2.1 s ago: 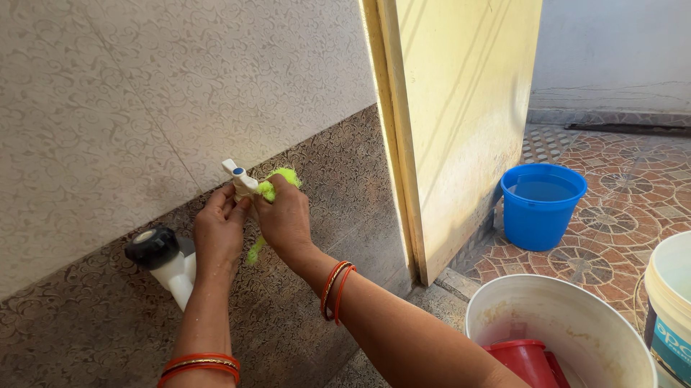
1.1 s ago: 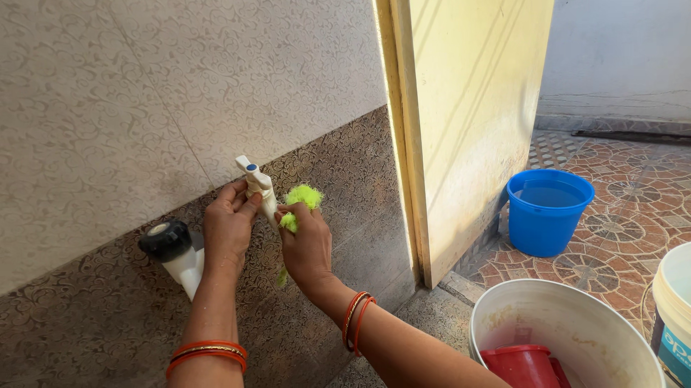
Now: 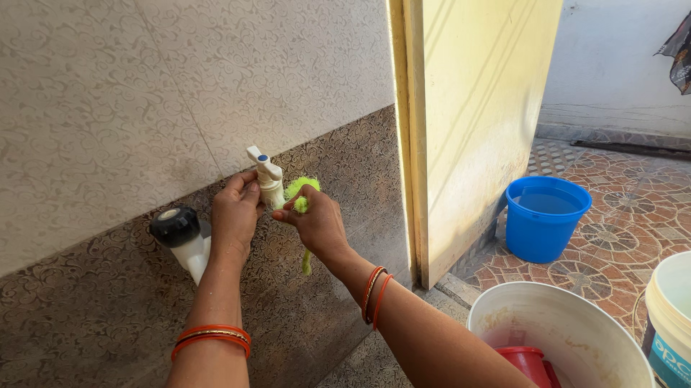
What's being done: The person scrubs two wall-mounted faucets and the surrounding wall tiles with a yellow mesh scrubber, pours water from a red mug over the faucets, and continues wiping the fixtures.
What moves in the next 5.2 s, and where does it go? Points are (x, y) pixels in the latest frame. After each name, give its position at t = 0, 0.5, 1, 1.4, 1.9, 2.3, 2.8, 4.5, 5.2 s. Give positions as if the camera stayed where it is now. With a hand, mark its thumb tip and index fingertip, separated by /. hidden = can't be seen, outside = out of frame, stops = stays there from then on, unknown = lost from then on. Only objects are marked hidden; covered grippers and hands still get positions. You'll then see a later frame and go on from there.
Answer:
yellow-green mesh scrubber: (301, 194) (294, 174) (300, 180) (291, 175) (288, 178) (287, 174) (288, 177) (297, 179) (298, 188)
left hand: (255, 182)/(262, 174) (258, 183)/(268, 175) (250, 182)/(265, 173) (247, 181)/(262, 171) (245, 181)/(262, 170) (239, 174)/(258, 170) (243, 174)/(261, 170) unknown
right hand: (269, 213)/(290, 206) (265, 202)/(287, 192) (265, 199)/(289, 176) (258, 214)/(262, 178) (251, 202)/(270, 179) (255, 195)/(272, 181) (255, 197)/(280, 182) (264, 194)/(275, 189) (270, 200)/(283, 191)

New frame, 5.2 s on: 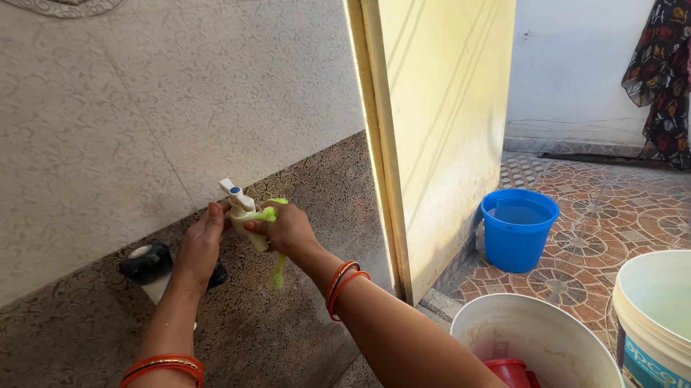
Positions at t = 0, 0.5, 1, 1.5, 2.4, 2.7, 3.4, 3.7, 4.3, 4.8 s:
yellow-green mesh scrubber: (270, 212) (265, 230) (268, 239) (264, 238) (272, 229) (267, 226) (256, 237) (261, 232) (264, 233) (264, 240)
right hand: (242, 226)/(255, 216) (241, 226)/(252, 242) (243, 241)/(251, 245) (241, 236)/(252, 250) (268, 223)/(266, 231) (244, 248)/(256, 224) (240, 251)/(259, 250) (253, 259)/(256, 244) (237, 261)/(259, 249) (247, 246)/(258, 253)

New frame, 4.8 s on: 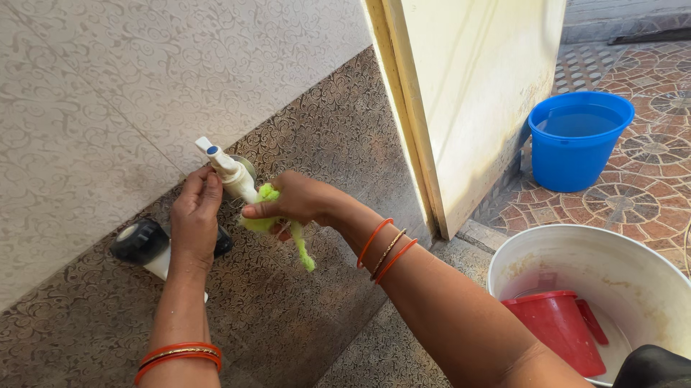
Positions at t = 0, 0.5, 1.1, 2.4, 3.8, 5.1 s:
yellow-green mesh scrubber: (265, 207) (286, 193) (270, 151) (264, 147) (281, 172) (267, 142)
right hand: (244, 217)/(262, 220) (266, 201)/(283, 203) (258, 169)/(265, 148) (254, 184)/(233, 152) (267, 197)/(249, 169) (257, 171)/(239, 138)

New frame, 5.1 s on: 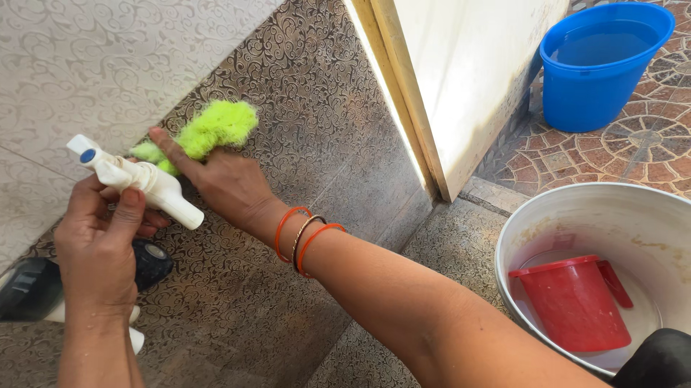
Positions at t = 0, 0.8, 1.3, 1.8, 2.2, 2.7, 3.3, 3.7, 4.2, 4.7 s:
yellow-green mesh scrubber: (205, 134) (233, 169) (230, 90) (228, 191) (170, 223) (133, 196) (178, 196) (148, 206) (103, 214) (111, 198)
left hand: (138, 187)/(132, 171) (128, 188)/(131, 171) (130, 193)/(135, 173) (136, 218)/(138, 214) (171, 238)/(167, 220) (163, 204)/(114, 210) (206, 205)/(157, 202) (149, 211)/(120, 199) (126, 222)/(58, 223) (104, 212)/(114, 204)
right hand: (201, 172)/(162, 135) (225, 200)/(183, 169) (202, 129)/(166, 88) (216, 200)/(218, 180) (201, 240)/(186, 210) (138, 191)/(167, 142) (127, 189)/(135, 132) (148, 164)/(138, 124) (15, 158)/(35, 95) (36, 158)/(53, 122)

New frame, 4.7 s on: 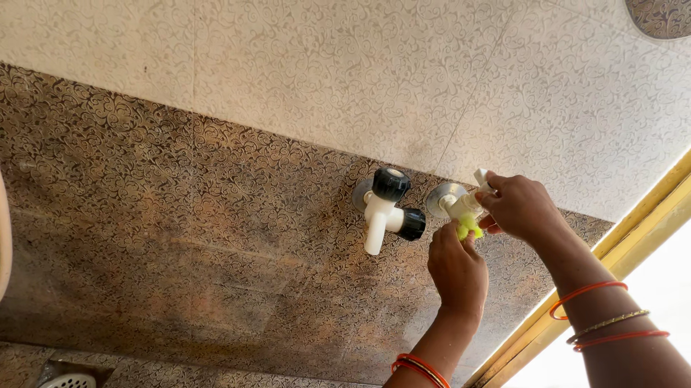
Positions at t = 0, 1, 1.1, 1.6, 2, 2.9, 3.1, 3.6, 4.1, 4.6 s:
yellow-green mesh scrubber: (469, 226) (462, 239) (463, 249) (458, 249) (466, 259) (455, 249) (472, 260) (467, 259) (467, 261) (437, 207)
left hand: (464, 228)/(457, 224) (459, 217)/(450, 223) (455, 217)/(451, 225) (448, 214)/(449, 216) (443, 218)/(454, 218) (448, 210)/(440, 211) (441, 210)/(457, 217) (435, 206)/(450, 214) (437, 206)/(447, 216) (443, 210)/(442, 216)

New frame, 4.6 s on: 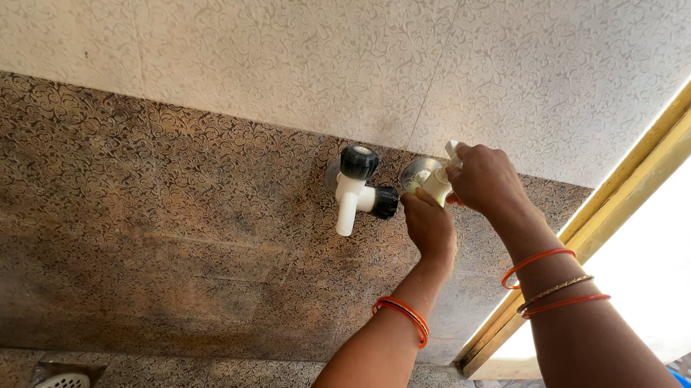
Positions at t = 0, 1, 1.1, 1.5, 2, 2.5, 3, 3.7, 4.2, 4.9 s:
yellow-green mesh scrubber: (417, 186) (447, 248) (445, 245) (416, 190) (422, 188) (421, 189) (425, 197) (462, 246) (455, 246) (423, 252)
left hand: (422, 189)/(422, 195) (420, 193)/(423, 200) (422, 194)/(432, 200) (420, 191)/(420, 198) (428, 190)/(425, 192) (427, 189)/(428, 193) (435, 199)/(423, 193) (421, 197)/(428, 196) stops
right hand: (447, 168)/(455, 154) (448, 171)/(456, 159) (448, 169)/(455, 160) (451, 174)/(460, 162) (454, 170)/(464, 162) (459, 162)/(470, 158) (458, 169)/(467, 160) (458, 172)/(462, 162) (449, 168)/(456, 164) (453, 184)/(467, 165)

